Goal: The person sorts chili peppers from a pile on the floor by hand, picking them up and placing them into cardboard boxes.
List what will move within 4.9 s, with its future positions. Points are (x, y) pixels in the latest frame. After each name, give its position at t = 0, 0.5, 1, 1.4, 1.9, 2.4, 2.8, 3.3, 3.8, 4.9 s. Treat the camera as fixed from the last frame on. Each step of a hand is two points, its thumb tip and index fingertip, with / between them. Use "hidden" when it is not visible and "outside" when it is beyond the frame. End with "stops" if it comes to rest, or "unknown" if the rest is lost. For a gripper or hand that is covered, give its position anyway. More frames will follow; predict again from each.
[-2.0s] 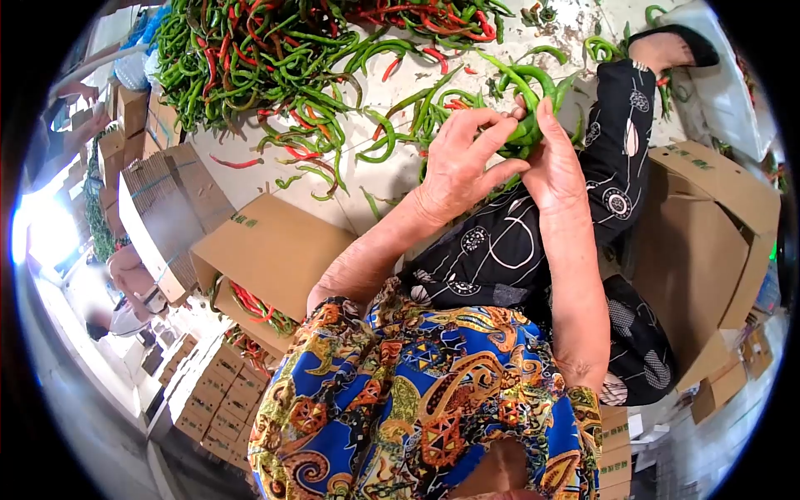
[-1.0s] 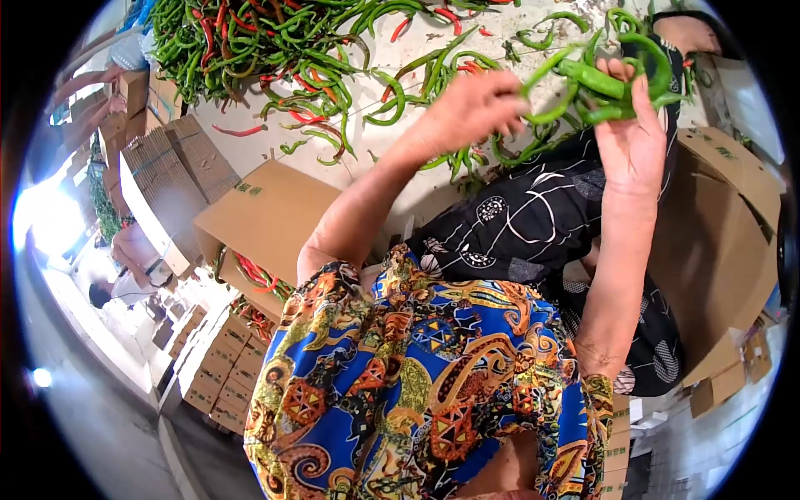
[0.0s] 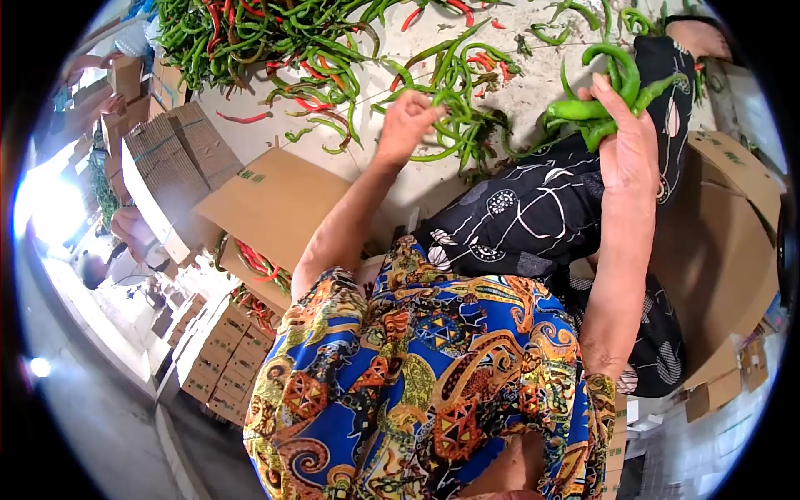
bunch of green chili peppers: (602, 102) (575, 104) (568, 100) (549, 97) (530, 98) (673, 119) (654, 121) (634, 114) (621, 105) (617, 86)
long green chili pepper: hidden hidden (435, 119) (462, 93) (521, 68) hidden hidden hidden hidden hidden
curved green chili pepper: (402, 80) (402, 80) (402, 80) (402, 80) (402, 80) (402, 80) (402, 80) (395, 84) (411, 93) (565, 80)
left hand: (442, 112)/(430, 111) (448, 106)/(443, 98) (426, 105)/(426, 107) (432, 64)/(447, 56) (476, 58)/(493, 67) (467, 143)/(466, 133) (461, 136)/(463, 128) (413, 102)/(405, 97) (437, 108)/(429, 106) (482, 93)/(475, 69)
right hand: (600, 81)/(601, 77) (587, 69)/(582, 70) (577, 73)/(578, 67) (539, 71)/(549, 61) (524, 83)/(526, 63) (712, 131)/(698, 96) (697, 132)/(682, 100) (676, 117)/(655, 86) (656, 103)/(645, 74) (658, 81)/(647, 61)

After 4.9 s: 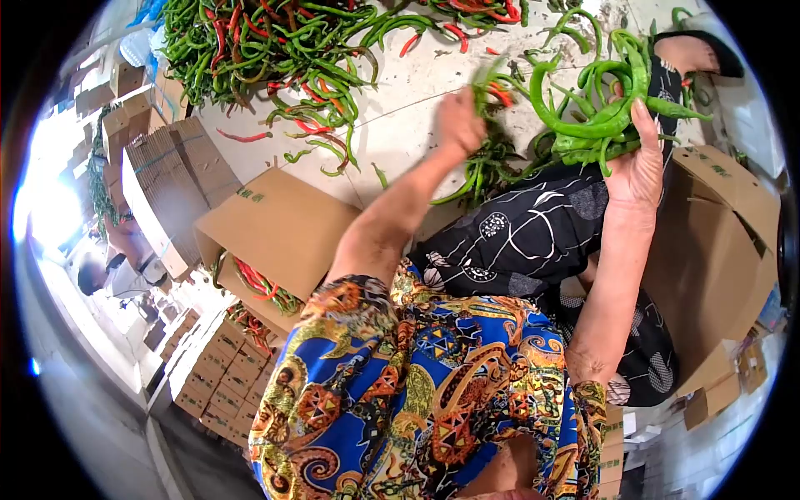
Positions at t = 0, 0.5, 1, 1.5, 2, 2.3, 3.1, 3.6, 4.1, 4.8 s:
bunch of green chili peppers: (600, 112) (649, 144) (713, 256) (709, 306) (719, 316) (749, 401) (726, 275) (702, 237) (702, 230) (727, 260)
left hand: (474, 118)/(469, 95) (513, 95)/(518, 79) (614, 168)/(627, 150) (679, 213)/(687, 209) (643, 276)/(650, 263) (643, 273)/(649, 262) (733, 268)/(735, 255) (695, 282)/(715, 272) (689, 295)/(709, 301) (673, 214)/(680, 196)
right hand: (638, 105)/(629, 86) (692, 167)/(659, 110) (733, 276)/(739, 230) (732, 314)/(737, 277) (735, 331)/(746, 279) unknown

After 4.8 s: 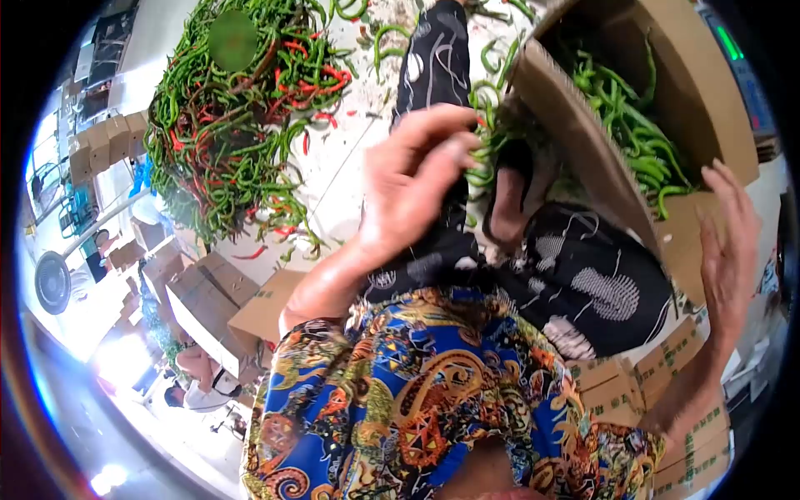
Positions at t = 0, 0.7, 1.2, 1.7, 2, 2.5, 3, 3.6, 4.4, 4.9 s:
clump of green and red chili peppers: hidden (278, 55) (278, 55) (287, 58) (280, 68) (305, 118) (295, 84) stops
heap of thin green chili peppers: (490, 125) (490, 125) (490, 125) (490, 125) (490, 125) (490, 125) (471, 158) (470, 147) (502, 96) (480, 77)
left hand: (460, 144)/(468, 116) (359, 221)/(359, 213) (261, 113)/(261, 110) (267, 91)/(284, 100) (263, 91)/(274, 81) (293, 170)/(296, 168) (282, 176)/(271, 168) (408, 192)/(412, 191) (379, 18)/(373, 7) (448, 52)/(426, 32)
right hand: (718, 212)/(715, 181) (472, 282)/(467, 260) (316, 78)/(328, 68) (270, 34)/(306, 21) (274, 58)/(308, 40) (359, 159)/(370, 149) (434, 228)/(422, 209) (447, 203)/(451, 196) (501, 117)/(539, 108) (484, 103)/(514, 87)

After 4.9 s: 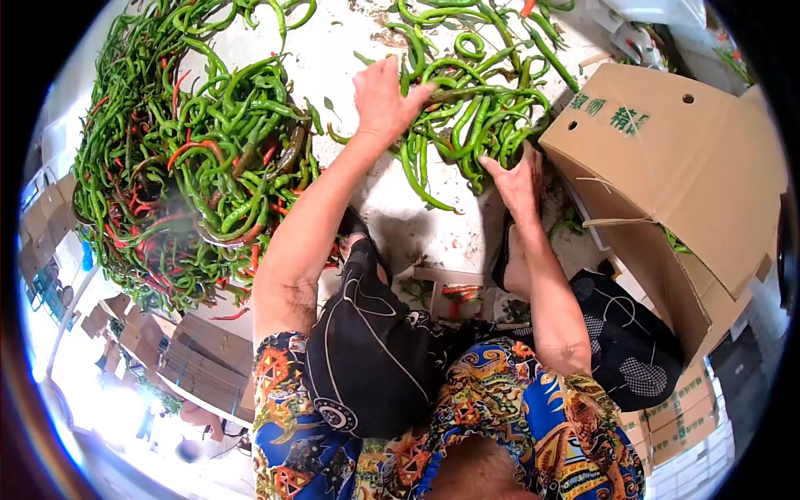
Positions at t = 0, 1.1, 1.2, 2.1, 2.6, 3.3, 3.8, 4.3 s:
handful of green and red chili scraps: hidden (472, 28) (472, 28) (469, 58) (468, 50) outside hidden hidden

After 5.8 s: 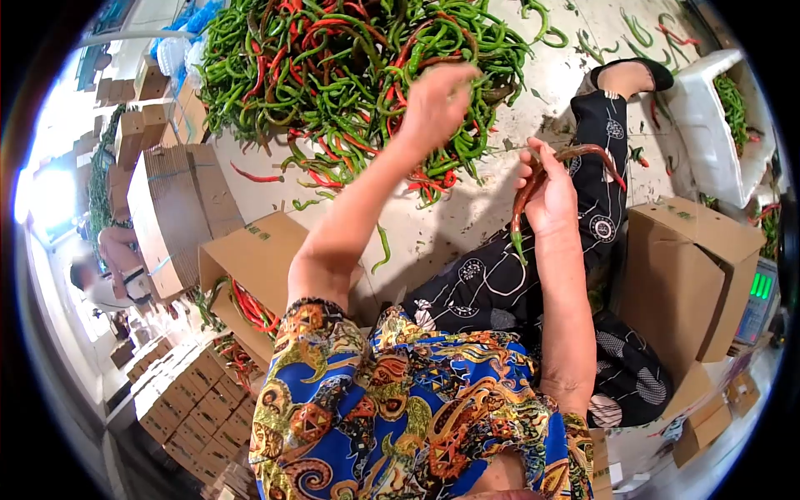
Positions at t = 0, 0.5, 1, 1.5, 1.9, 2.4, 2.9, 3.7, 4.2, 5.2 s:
clump of green and red chili peppers: (450, 81) (450, 81) (450, 81) (450, 81) (450, 81) (450, 81) (450, 81) (462, 79) (478, 92) (478, 92)
bunch of red and brown chili peppers: (538, 172) (530, 169) (535, 182) (522, 164) (620, 203) (614, 207) (598, 189) (571, 189) (569, 185) (573, 203)
long red-brown chili pepper: hidden hidden (420, 111) (525, 128) (654, 183) (639, 176) (619, 161) hidden hidden hidden
brownish green chili pepper: hidden (497, 131) (519, 118) (519, 118) (519, 118) (520, 114) (540, 100) (565, 190) hidden hidden
long red chili peppers: hidden hidden hidden hidden hidden hidden hidden hidden (468, 93) (479, 80)
left hand: (466, 85)/(475, 71) (465, 136)/(471, 124) (406, 72)/(428, 71) (514, 158)/(514, 125) (461, 117)/(460, 108) (510, 128)/(513, 115) (527, 110)/(522, 100) (455, 89)/(436, 65) (488, 181)/(495, 155) (489, 97)/(471, 89)
right hand: (545, 145)/(531, 141) (523, 147)/(511, 144) (540, 149)/(513, 137) (520, 134)/(508, 122) (642, 170)/(639, 160) (656, 176)/(628, 137) (620, 160)/(595, 131) (588, 154)/(575, 148) (584, 151)/(572, 144) (572, 172)/(568, 166)

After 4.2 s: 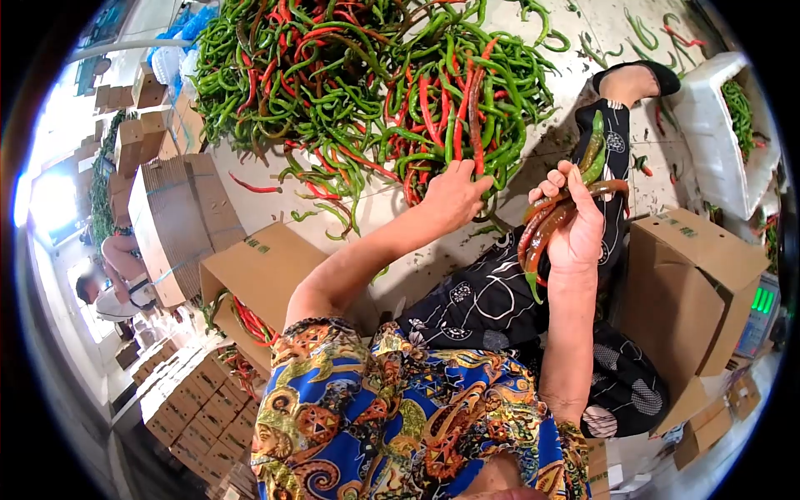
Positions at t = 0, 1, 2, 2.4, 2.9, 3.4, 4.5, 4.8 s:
bunch of red and brown chili peppers: (560, 210) (563, 231) (561, 236) (529, 230) (529, 205) (582, 258) (597, 281) (598, 292)
long red chili peppers: (460, 106) (471, 93) (518, 254) (492, 246) (505, 214) (535, 267) (571, 292) (570, 300)
red chili pepper: (426, 106) (426, 106) (419, 103) (495, 153) (521, 190) hidden hidden hidden
slim red chili pepper: hidden hidden (493, 128) (493, 128) (493, 128) (491, 146) hidden hidden
left hand: (481, 198)/(488, 172) (483, 110)/(464, 101) (420, 119)/(411, 115) (495, 188)/(489, 180) (474, 190)/(473, 176) (495, 169)/(479, 159) unknown
right hand: (577, 174)/(565, 166) (562, 199)/(560, 192) (577, 204)/(568, 182) (523, 209)/(523, 192) (523, 183)/(525, 178) (610, 236)/(602, 215) (603, 273)/(603, 253) (611, 288)/(605, 260)

